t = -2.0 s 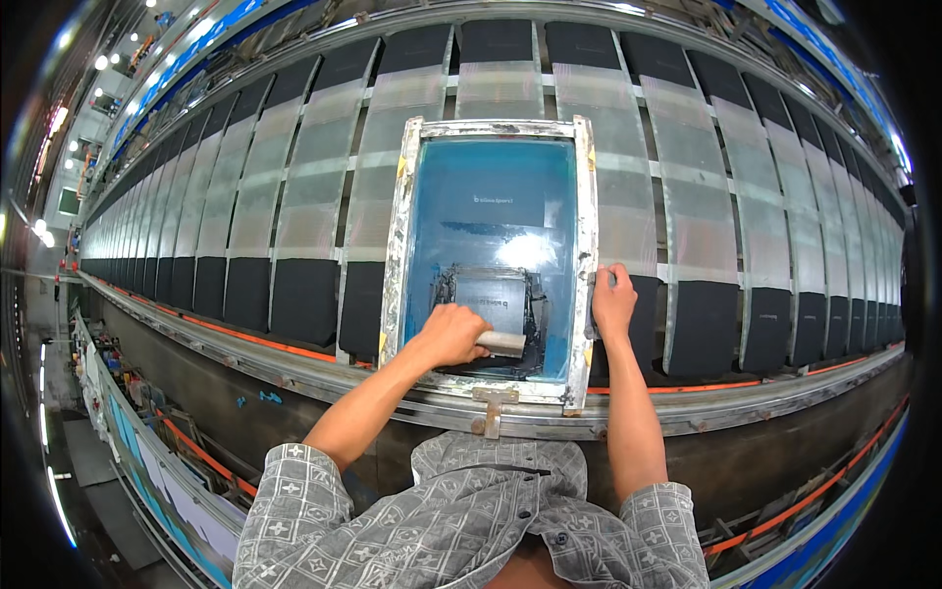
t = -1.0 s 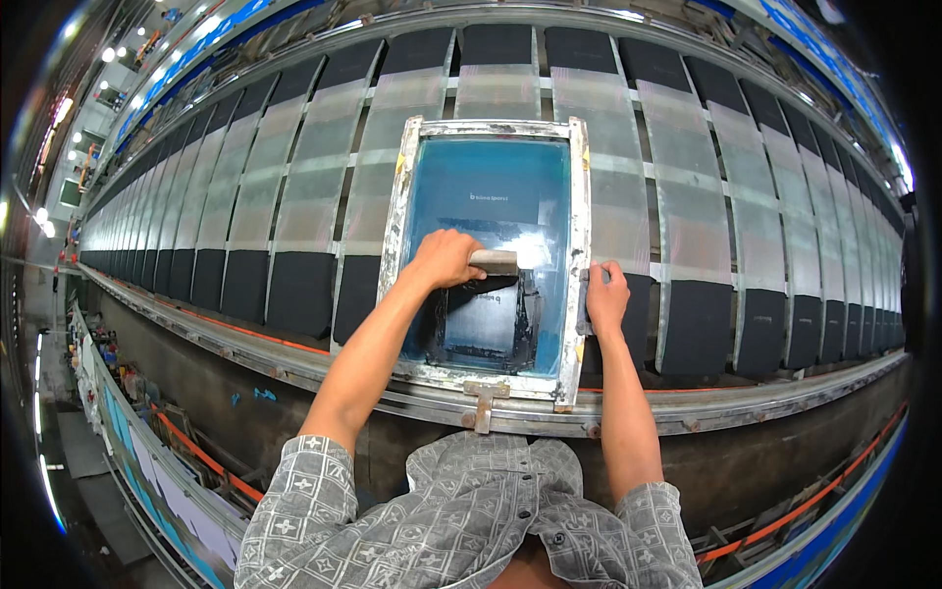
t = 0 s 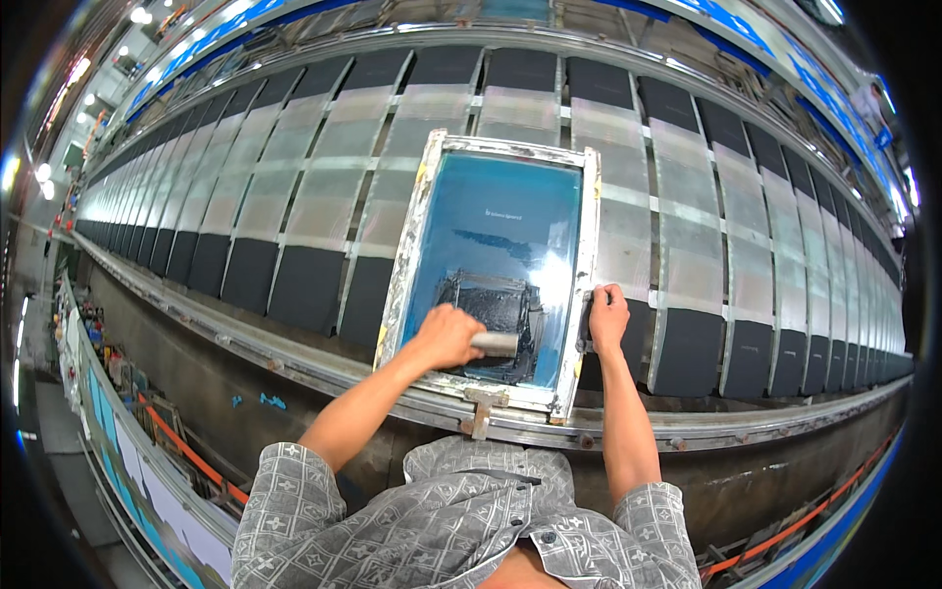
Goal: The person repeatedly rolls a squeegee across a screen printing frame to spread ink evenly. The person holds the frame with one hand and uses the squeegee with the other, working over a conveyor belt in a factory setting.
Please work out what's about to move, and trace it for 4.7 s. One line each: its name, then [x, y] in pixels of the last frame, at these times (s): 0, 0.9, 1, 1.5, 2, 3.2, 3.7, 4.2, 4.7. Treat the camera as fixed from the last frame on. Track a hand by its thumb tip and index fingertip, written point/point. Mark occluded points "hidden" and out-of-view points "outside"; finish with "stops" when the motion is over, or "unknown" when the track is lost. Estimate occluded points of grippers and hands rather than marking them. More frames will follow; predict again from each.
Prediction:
metal screen printing frame with blue mesh: [493, 268] [491, 268] [491, 267] [492, 269] [490, 271] [404, 256] stops
small gray squeegee: [484, 342] [482, 339] [481, 337] [487, 319] [485, 300] [391, 318] [390, 324] [405, 264] [397, 267]
left hand: [480, 355]/[479, 339] [477, 350]/[476, 334] [474, 350]/[475, 334] [479, 330]/[476, 315] [475, 308]/[486, 291] [381, 332]/[385, 316] [383, 330]/[383, 315] [398, 277]/[399, 262] [389, 278]/[392, 265]
right hand: [601, 287]/[602, 292] [597, 289]/[597, 296] [596, 288]/[597, 295] [597, 290]/[597, 296] [594, 285]/[595, 292] [503, 276]/[507, 285] [501, 277]/[507, 285] [413, 277]/[420, 268] [514, 267]/[529, 269]

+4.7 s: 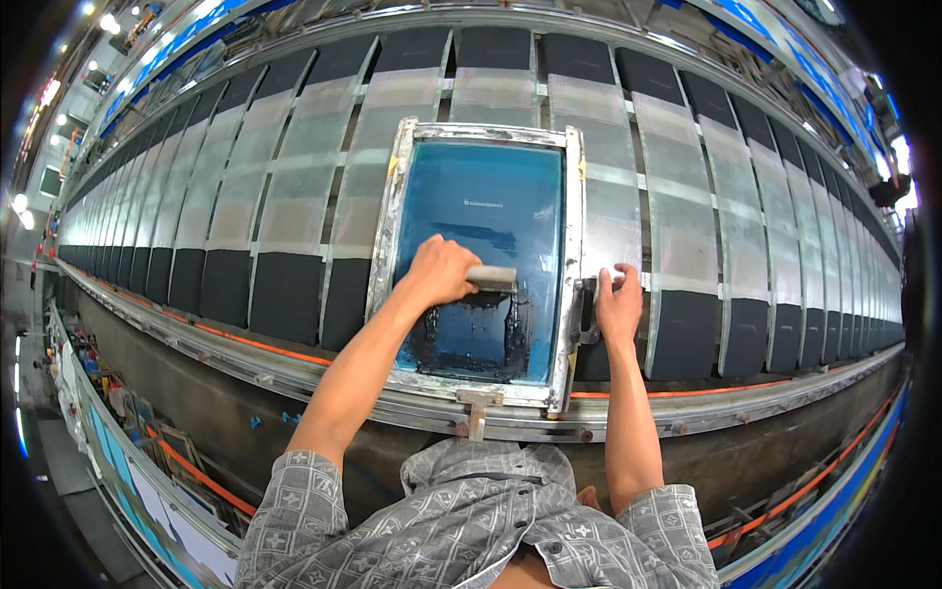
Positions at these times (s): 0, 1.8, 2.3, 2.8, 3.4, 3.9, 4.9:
metal screen printing frame with blue mesh: [477, 259] [376, 242] [376, 242] [376, 242] [376, 242] [376, 242] [375, 252]
small gray squeegee: [480, 277] [322, 320] [314, 329] [305, 334] [317, 338] [343, 348] [375, 297]
left hand: [472, 289]/[473, 274] [328, 331]/[321, 315] [314, 340]/[314, 325] [301, 341]/[306, 323] [319, 342]/[319, 327] [332, 360]/[345, 336] [364, 308]/[367, 292]

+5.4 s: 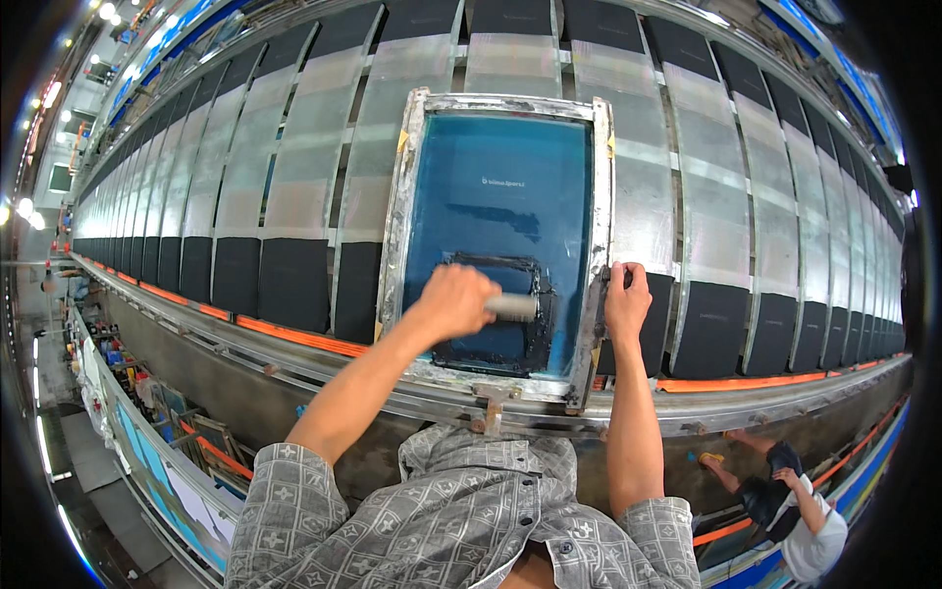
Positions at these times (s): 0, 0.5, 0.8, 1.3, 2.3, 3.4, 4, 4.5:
metal screen printing frame with blue mesh: [499, 241] [497, 244] [497, 245] [427, 230] [396, 236] [392, 233] [414, 227] [330, 220]
small gray squeegee: [500, 306] [499, 339] [498, 264] [420, 344] [393, 292] [396, 324] [386, 328] [307, 318]
left hand: [489, 318]/[489, 301] [486, 342]/[487, 327] [491, 282]/[493, 267] [404, 350]/[415, 336] [386, 306]/[384, 287] [383, 326]/[386, 317] [374, 334]/[386, 318] [296, 328]/[301, 316]
right hand: [619, 264]/[624, 268] [619, 263]/[623, 269] [618, 261]/[620, 266] [554, 248]/[558, 252] [512, 248]/[518, 255] [401, 331]/[406, 315] [518, 238]/[527, 243] [404, 234]/[411, 242]

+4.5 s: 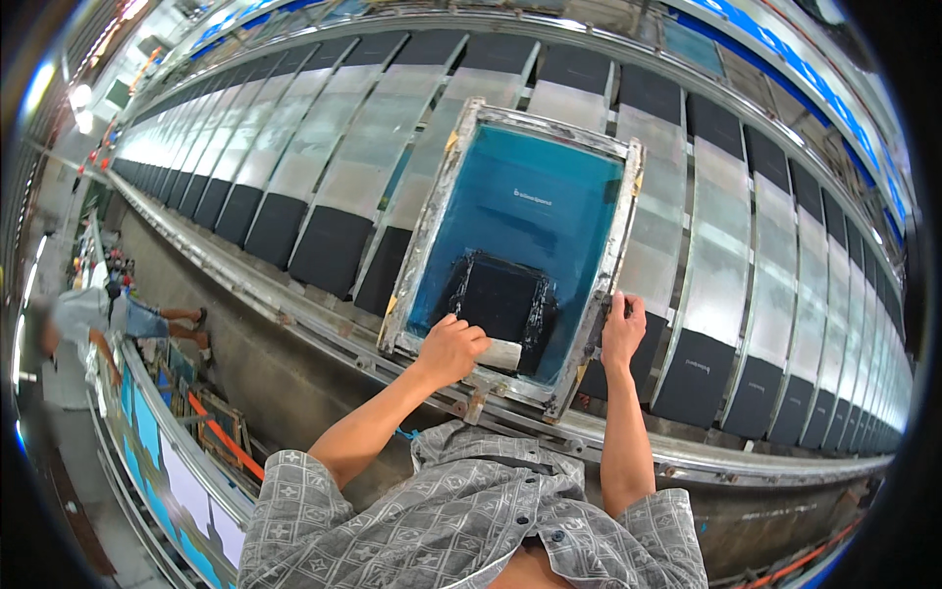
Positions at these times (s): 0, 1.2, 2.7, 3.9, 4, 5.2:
metal screen printing frame with blue mesh: [518, 250] [516, 258] [491, 237] [439, 239] [440, 238] [430, 227]
small gray squeegee: [490, 350] [496, 343] [459, 338] [435, 244] [434, 250] [432, 263]
left hand: [471, 358]/[484, 347] [486, 346]/[485, 331] [438, 339]/[455, 329] [425, 254]/[429, 240] [421, 264]/[424, 251] [416, 269]/[418, 264]
right hand: [621, 294]/[618, 302] [608, 290]/[619, 294] [596, 271]/[597, 284] [532, 274]/[537, 283] [531, 274]/[537, 283] [435, 276]/[445, 269]

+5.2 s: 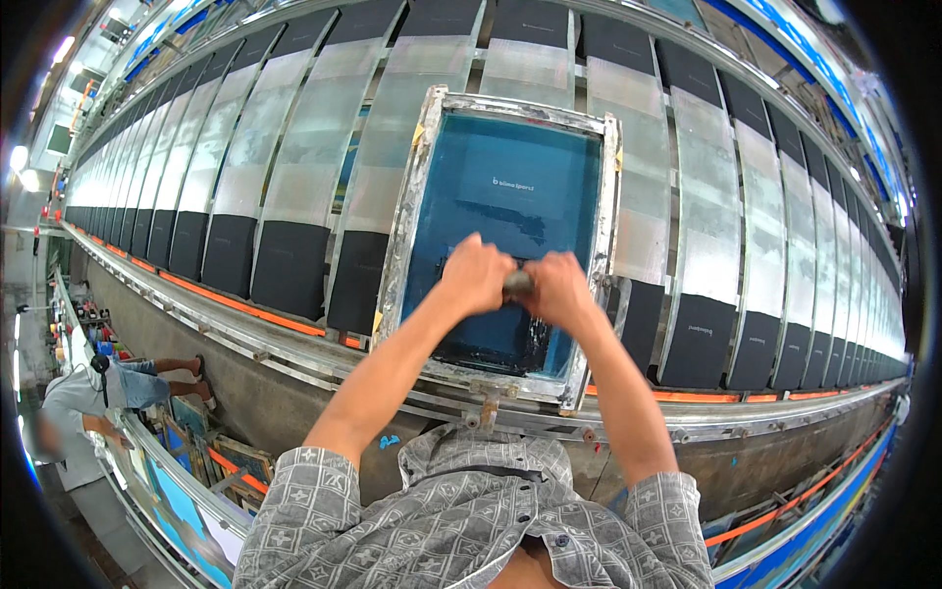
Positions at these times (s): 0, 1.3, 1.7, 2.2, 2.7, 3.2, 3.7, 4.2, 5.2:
metal screen printing frame with blue mesh: [503, 240] [401, 222] [400, 228] [393, 224] [393, 224] [394, 224] [366, 208] [320, 212] [314, 210]
small gray squeegee: [514, 283] [382, 290] [391, 285] [395, 267] [402, 238] [392, 251] [345, 315] [292, 296] [284, 266]
left hand: [496, 293]/[497, 287] [376, 305]/[377, 291] [380, 293]/[379, 281] [384, 277]/[382, 269] [389, 245]/[391, 238] [381, 267]/[379, 255] [327, 329]/[338, 310] [287, 291]/[295, 293] [282, 279]/[275, 268]
right hand: [519, 297]/[529, 287] [514, 247]/[520, 253] [508, 250]/[515, 255] [403, 279]/[410, 266] [407, 250]/[415, 239] [503, 252]/[518, 244] [473, 228]/[477, 235] [408, 230]/[417, 234] [401, 218]/[410, 221]

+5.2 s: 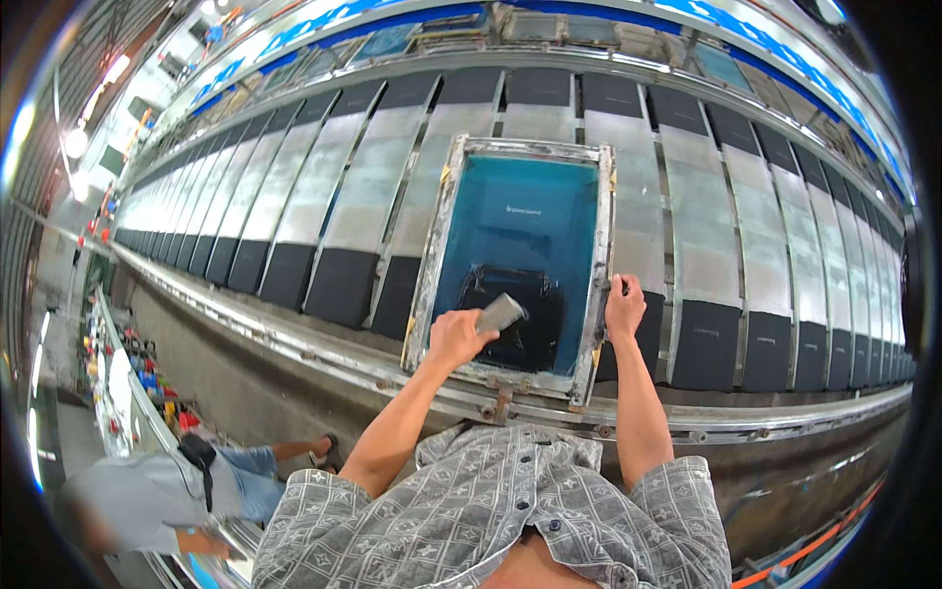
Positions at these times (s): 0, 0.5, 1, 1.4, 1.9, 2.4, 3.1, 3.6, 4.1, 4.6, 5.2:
metal screen printing frame with blue mesh: [517, 265] [518, 270] [518, 264] [518, 264] [518, 264] [519, 269] [443, 256] [440, 262] [430, 254] [430, 254] [439, 259]
small gray squeegee: [493, 320] [517, 295] [523, 280] [520, 315] [517, 356] [514, 329] [422, 332] [427, 317] [431, 294] [436, 262] [432, 267]
left hand: [493, 333]/[479, 322] [510, 308]/[507, 295] [515, 294]/[513, 286] [504, 321]/[504, 315] [501, 357]/[502, 349] [496, 334]/[511, 322] [414, 337]/[414, 329] [417, 323]/[413, 311] [425, 301]/[420, 296] [430, 274]/[427, 266] [424, 277]/[427, 269]
right hand: [618, 276]/[619, 279] [617, 287]/[619, 290] [531, 295]/[539, 287] [526, 323]/[535, 314] [520, 359]/[531, 345] [624, 283]/[621, 291] [535, 273]/[536, 281] [529, 279]/[533, 287] [439, 303]/[446, 294] [441, 272]/[448, 265] [533, 274]/[540, 278]

